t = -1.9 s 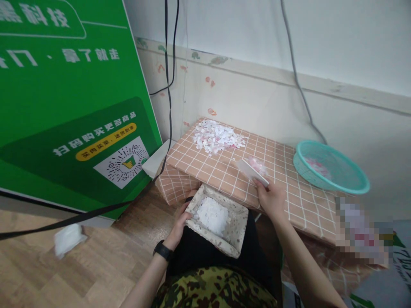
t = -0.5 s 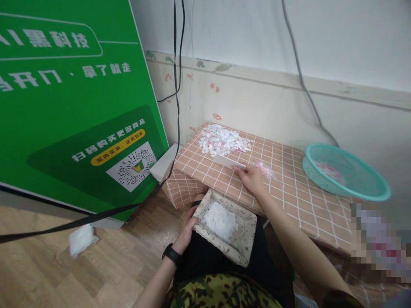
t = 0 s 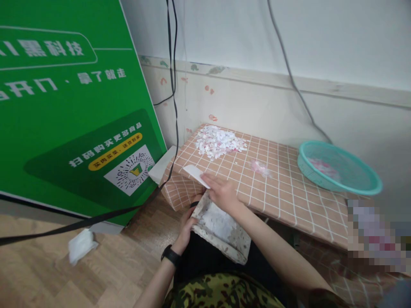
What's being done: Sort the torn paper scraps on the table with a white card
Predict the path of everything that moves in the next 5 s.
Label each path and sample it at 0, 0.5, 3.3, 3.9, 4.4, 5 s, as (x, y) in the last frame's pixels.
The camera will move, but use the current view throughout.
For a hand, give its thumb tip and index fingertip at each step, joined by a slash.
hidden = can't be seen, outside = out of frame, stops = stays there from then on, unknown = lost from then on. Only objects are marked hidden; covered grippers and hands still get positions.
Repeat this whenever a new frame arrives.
white card: (197, 175) (209, 176) (236, 155) (235, 159) (238, 158) (241, 158)
right hand: (212, 185)/(202, 175) (215, 189)/(209, 179) (242, 157)/(244, 160) (242, 160)/(242, 162) unknown

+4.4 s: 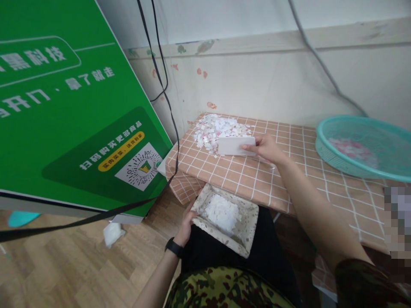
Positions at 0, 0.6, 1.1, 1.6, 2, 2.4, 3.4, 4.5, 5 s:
white card: (236, 148) (240, 147) (235, 143) (232, 147) (231, 150) (227, 155) (241, 147) (245, 150) (241, 148)
small bunch of white paper scraps: hidden hidden (220, 154) (221, 156) (221, 159) (219, 162) stops

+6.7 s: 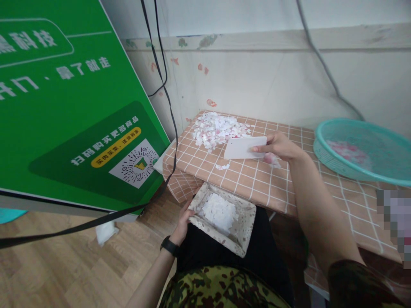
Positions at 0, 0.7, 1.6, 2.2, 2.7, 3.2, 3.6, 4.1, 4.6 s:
white card: (245, 148) (237, 154) (230, 155) (235, 155) (237, 156) (233, 158) (229, 157) (247, 143) (250, 146)
right hand: (253, 151)/(251, 151) (241, 156)/(241, 155) (238, 157)/(237, 156) (243, 157)/(242, 156) (243, 158)/(241, 156) (241, 158)/(239, 157) (236, 159)/(234, 158) (253, 146)/(256, 147) (258, 150)/(260, 150)

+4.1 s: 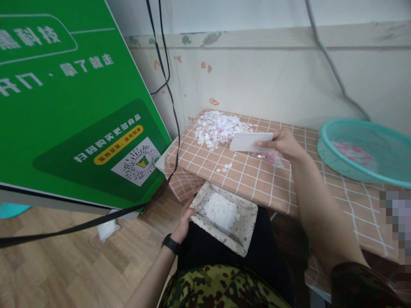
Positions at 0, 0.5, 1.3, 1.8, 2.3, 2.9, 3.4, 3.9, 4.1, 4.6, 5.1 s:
white card: (250, 142) (253, 146) (260, 150) (247, 158) (234, 171) (230, 179) (223, 187) (190, 170) (202, 166) (232, 146) (228, 139)
rectangular fabric-lined wicker tray: (224, 217) (224, 218) (223, 217) (218, 213) (213, 211) (211, 210) (212, 209) (220, 220) (227, 229) (230, 224) (232, 226)
small bunch of white paper scraps: (224, 169) (224, 169) (224, 169) (224, 169) (220, 174) (217, 179) hidden hidden hidden hidden hidden
left hand: (194, 210)/(198, 197) (194, 210)/(198, 198) (195, 210)/(198, 200) (190, 208)/(194, 205) (186, 206)/(189, 204) (183, 202)/(187, 197) (183, 202)/(186, 199) (192, 208)/(195, 207) (199, 213)/(204, 206) (199, 217)/(204, 203) (199, 218)/(204, 202)
right hand: (256, 145)/(259, 146) (261, 150)/(263, 150) (266, 155)/(266, 155) (253, 163)/(251, 161) (244, 176)/(238, 176) (239, 184)/(228, 178) (233, 192)/(222, 185) (199, 183)/(189, 171) (209, 179)/(201, 166) (239, 152)/(233, 148) (235, 141)/(232, 140)

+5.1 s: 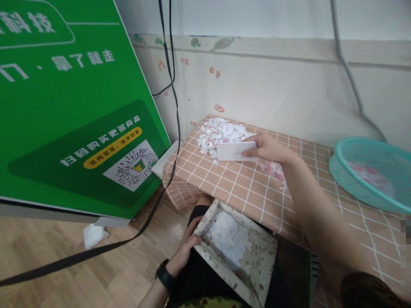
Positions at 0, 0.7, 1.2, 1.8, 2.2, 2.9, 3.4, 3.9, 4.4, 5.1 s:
white card: (236, 151) (235, 154) (237, 152) (231, 154) (225, 162) (226, 160) (208, 166) (199, 183) (267, 173) (296, 176)
rectangular fabric-lined wicker tray: (235, 251) (236, 252) (236, 253) (236, 252) (236, 252) (236, 251) (235, 250) (231, 250) (231, 246) (229, 243)
right hand: (244, 155)/(240, 153) (243, 156)/(240, 155) (244, 154)/(241, 152) (239, 157)/(235, 155) (236, 164)/(230, 162) (236, 164)/(231, 163) (221, 177)/(210, 171) (209, 196)/(201, 182) (276, 189)/(267, 175) (298, 182)/(296, 178)

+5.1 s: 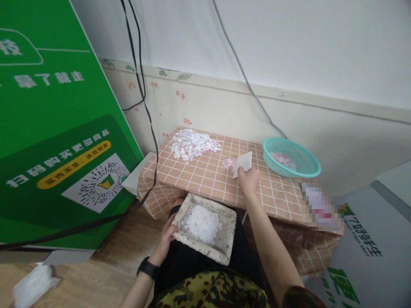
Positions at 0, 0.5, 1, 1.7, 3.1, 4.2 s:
white card: (242, 164) (242, 166) (235, 163) (203, 147) (210, 150) (216, 151)
right hand: (243, 168)/(243, 166) (243, 173)/(243, 172) (238, 166)/(241, 168) (208, 148)/(208, 147) (215, 151)/(214, 151) (220, 151)/(221, 149)

